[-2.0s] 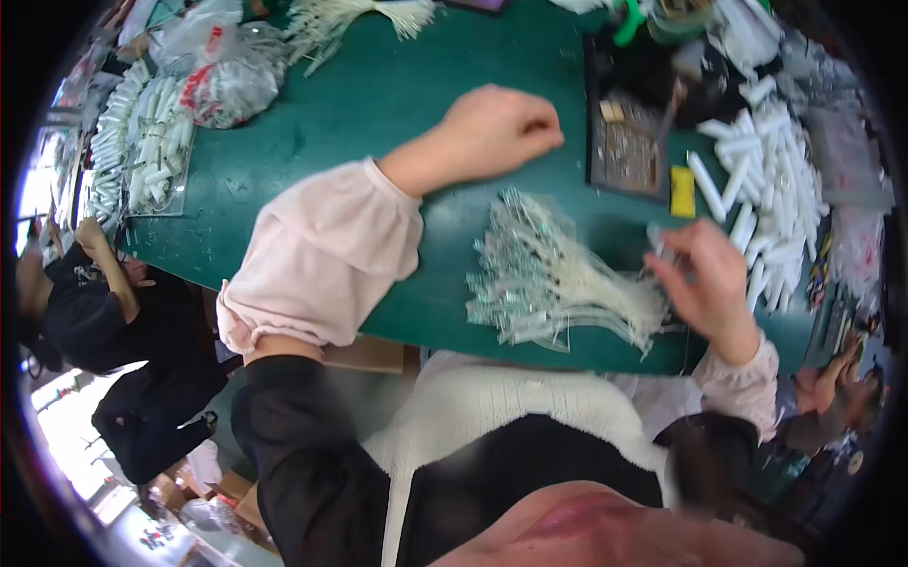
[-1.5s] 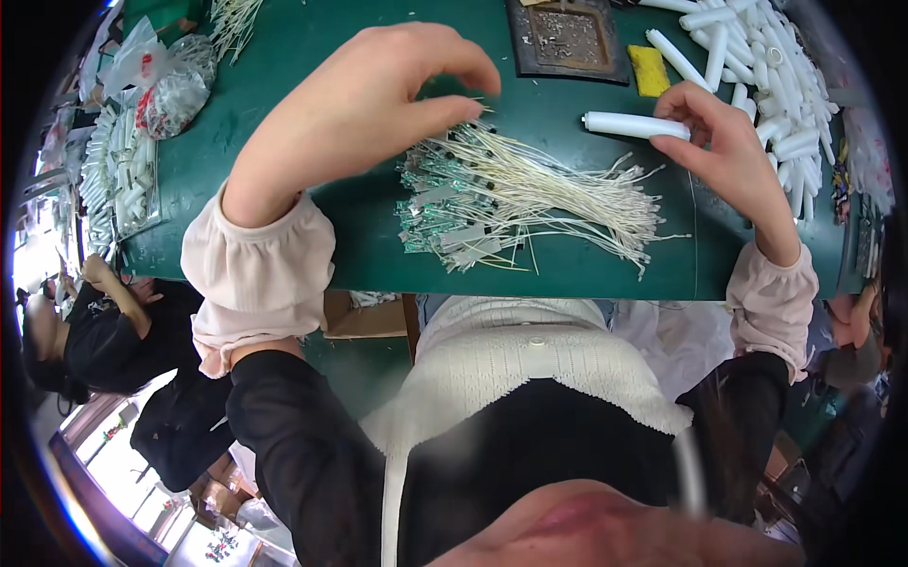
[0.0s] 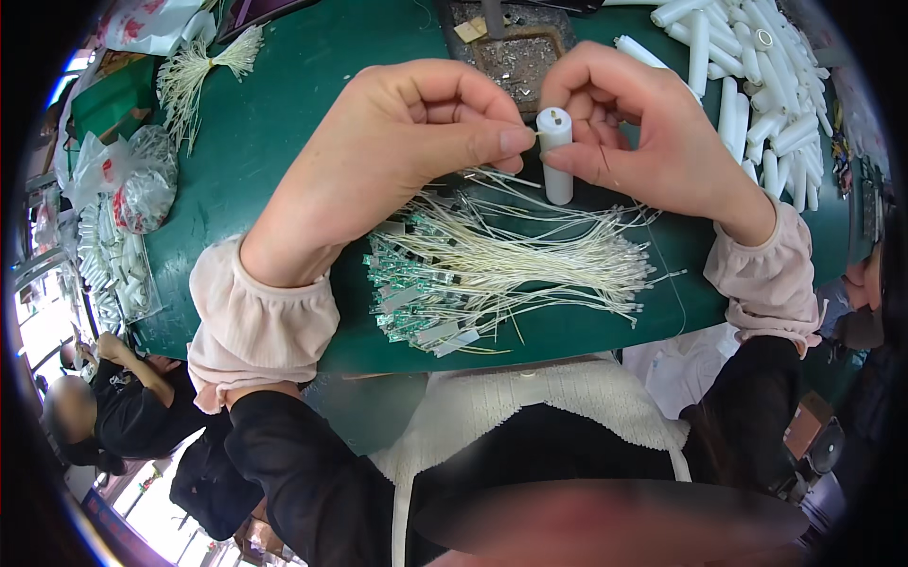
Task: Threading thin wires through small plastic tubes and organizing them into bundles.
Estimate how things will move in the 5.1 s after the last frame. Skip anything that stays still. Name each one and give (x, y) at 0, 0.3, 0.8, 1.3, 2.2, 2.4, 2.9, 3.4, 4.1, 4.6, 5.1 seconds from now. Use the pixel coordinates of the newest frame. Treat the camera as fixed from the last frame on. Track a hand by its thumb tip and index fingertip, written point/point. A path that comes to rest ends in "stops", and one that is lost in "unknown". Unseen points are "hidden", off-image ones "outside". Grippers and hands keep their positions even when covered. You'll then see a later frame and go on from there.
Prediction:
white plastic tube: (556, 156) (557, 158) (540, 156) (528, 141) (528, 113) (527, 115) (526, 117) (515, 106) (543, 139) stops
small circuit board with white wires: (490, 176) (492, 183) (476, 173) (465, 149) (455, 119) (454, 119) (458, 129) (448, 115) (474, 149) (487, 165) (491, 177)
thin solder wire: (658, 255) (617, 186) (650, 240) (576, 91) (551, 53) (573, 40) (560, 51) (578, 32) (587, 102) stops
left hand: (516, 143)/(512, 133) (516, 134)/(510, 137) (507, 114)/(505, 128) (487, 84)/(495, 104) (461, 52)/(477, 57) (468, 54)/(479, 58) (469, 69)/(478, 76) (468, 57)/(478, 70) (498, 96)/(501, 91) (498, 161)/(502, 153) (474, 161)/(511, 140)
right hand: (558, 167)/(550, 121) (551, 164)/(542, 118) (547, 149)/(534, 96) (607, 131)/(590, 109) (578, 69)/(587, 68) (586, 67)/(598, 69) (571, 78)/(583, 62) (592, 48)/(615, 45) (531, 147)/(535, 90) (550, 142)/(543, 94) (550, 141)/(545, 91)

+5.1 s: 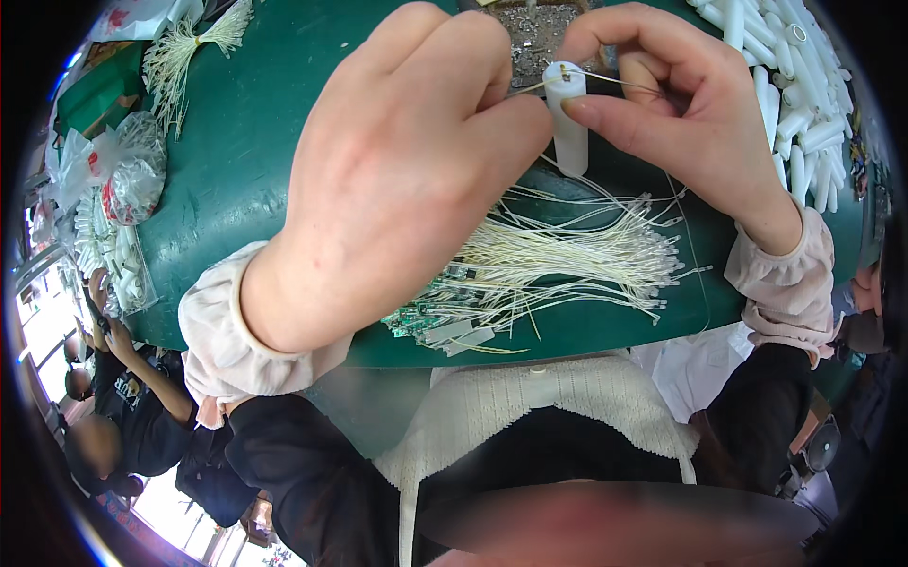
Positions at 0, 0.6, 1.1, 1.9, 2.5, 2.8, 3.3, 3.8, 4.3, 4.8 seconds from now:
white plastic tube: (567, 120) (558, 158) (552, 153) (543, 101) (544, 102) (552, 124) (174, 231) hidden hidden hidden
small circuit board with white wires: (512, 158) (514, 172) (505, 161) (483, 88) (484, 89) (492, 115) (136, 304) hidden hidden hidden
yellow sponge: (650, 73) (650, 73) (650, 73) (650, 73) (650, 73) (650, 73) (650, 73) (574, 72) (526, 41) (535, 8)
thin solder wire: (619, 81) (595, 94) (598, 91) (573, 31) (586, 18) (690, 222) (730, 181) (712, 272) (690, 266) (681, 176)
left hand: (492, 139)/(537, 118) (505, 128)/(497, 105) (513, 95)/(508, 106) (489, 25)/(498, 30) (492, 20)/(499, 33) (496, 47)/(498, 57) (52, 313)/(49, 210) (174, 431)/(158, 409) (158, 403)/(147, 383) (183, 364)/(169, 338)
right hand: (576, 120)/(571, 64) (596, 149)/(569, 98) (586, 144)/(555, 85) (592, 55)/(605, 52) (595, 35)/(610, 29) (625, 10)/(619, 11) (675, 36)/(679, 24) (622, 76)/(604, 50) (582, 57)/(545, 38) (571, 30)/(580, 21)

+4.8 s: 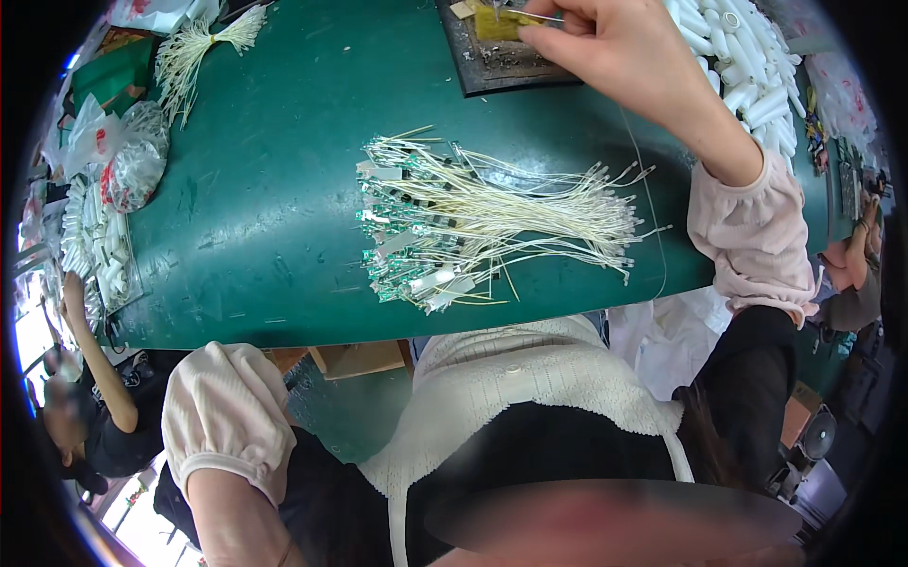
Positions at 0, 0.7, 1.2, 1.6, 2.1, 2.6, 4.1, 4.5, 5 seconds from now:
white plastic tube: (600, 24) (600, 24) (612, 31) (592, 59) (531, 123) (510, 132) (507, 71) (507, 66) (506, 86)
small circuit board with white wires: hidden hidden hidden (477, 162) (449, 135) (456, 161) (436, 84) (440, 77) (441, 102)
yellow sponge: (504, 20) (601, 64) stops
thin solder wire: (634, 149) (683, 211) (670, 213) (657, 216) (635, 221) (520, 82) (526, 29) (611, 139) (552, 60)
left hand: (164, 322)/(154, 294) (246, 151)/(249, 119) (416, 127)/(414, 115) (478, 157)/(477, 145) (492, 114)/(487, 108) (496, 120)/(499, 115) (460, 27)/(471, 29) (464, 15)/(476, 20) (476, 45)/(481, 52)
right hand: (532, 34)/(539, 27) (624, 93)/(619, 69) (617, 39)/(636, 33) (587, 75)/(603, 53) (541, 133)/(524, 99) (540, 154)/(521, 104) (545, 42)/(548, 37) (542, 33)/(546, 27) (520, 89)/(522, 48)

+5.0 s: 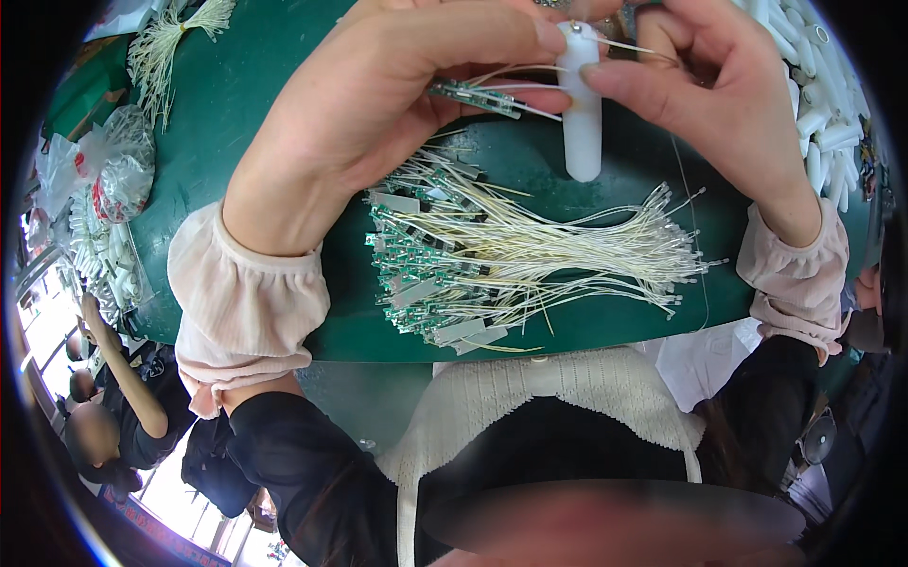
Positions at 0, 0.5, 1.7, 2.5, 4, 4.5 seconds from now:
white plastic tube: (580, 102) (584, 128) (581, 129) (574, 84) (161, 349) hidden
white plastic tube: hidden hidden hidden hidden (797, 206) (784, 162)
small circuit board with white wires: (477, 98) (502, 143) (509, 137) (504, 80) (307, 148) hidden
thin solder wire: (627, 48) hidden (632, 77) (603, 8) (822, 211) hidden
left hand: (526, 19)/(533, 29) (554, 78)/(547, 89) (542, 85)/(541, 73) (515, 14)/(519, 16) (107, 411)/(76, 314) (227, 385)/(214, 365)

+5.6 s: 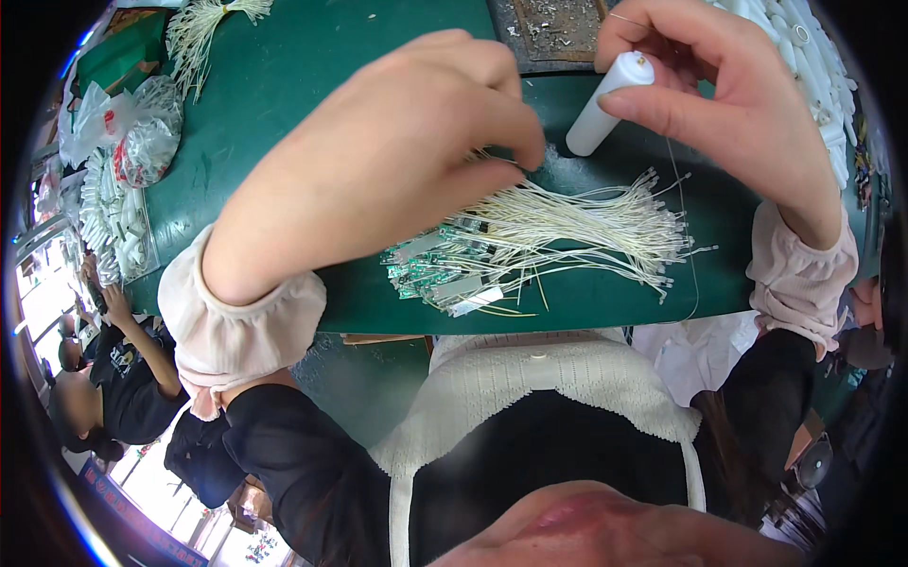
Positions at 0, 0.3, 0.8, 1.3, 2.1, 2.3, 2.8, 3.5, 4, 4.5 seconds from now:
white plastic tube: (607, 105) (599, 118) (595, 123) (595, 132) (592, 140) (589, 132) (586, 116) (574, 69) (580, 72) (583, 80)
small circuit board with white wires: hidden (471, 132) (470, 141) (431, 107) (536, 117) (529, 126) (511, 105) (493, 62) stops
thin solder wire: (627, 20) (655, 164) (576, 34) (577, 42) (593, 37) (612, 44) (611, 21) (591, 14) (587, 7) (619, 23)
left hand: (489, 161)/(506, 143) (498, 148)/(508, 134) (474, 146)/(520, 123) (471, 144)/(480, 128) (564, 78)/(559, 86) (563, 89)/(556, 95) (537, 48)/(537, 71) (520, 1)/(520, 9) outside/(513, 9) (497, 24)/(501, 38)
right hand: (610, 90)/(625, 70) (590, 120)/(613, 85) (588, 119)/(609, 80) (583, 130)/(594, 86) (597, 121)/(585, 73) (597, 122)/(585, 78) (593, 96)/(576, 58) (613, 30)/(623, 27) (601, 19)/(613, 17) (591, 63)/(604, 23)

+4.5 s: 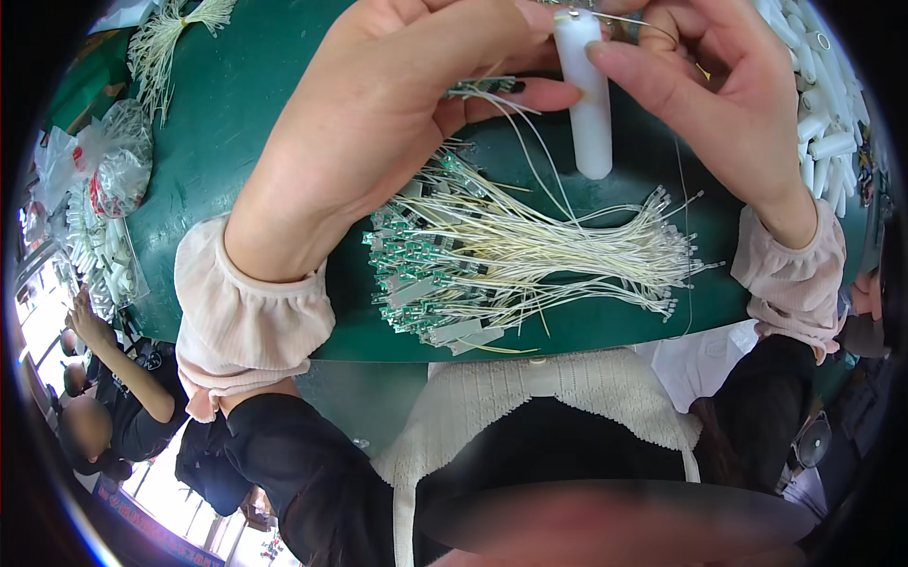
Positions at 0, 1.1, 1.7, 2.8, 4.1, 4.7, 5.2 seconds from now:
white plastic tube: (586, 94) (579, 106) (577, 121) (577, 135) (570, 93) (573, 78) (574, 108)
small circuit board with white wires: (484, 88) (500, 125) (447, 82) (541, 150) (533, 70) (528, 47) (531, 82)
thin solder wire: (627, 20) (636, 41) (637, 49) (638, 79) (604, 6) (590, 1) (684, 164)
left hand: (482, 37)/(487, 54) (525, 55)/(519, 48) (530, 72)/(523, 52) (529, 96)/(533, 86) (520, 17)/(517, 24) outside (510, 18)/(512, 36)
right hand: (592, 66)/(608, 19) (579, 102)/(586, 42) (583, 101)/(584, 50) (592, 120)/(579, 72) (618, 18)/(628, 6) (607, 14)/(615, 2) (624, 3)/(633, 1)

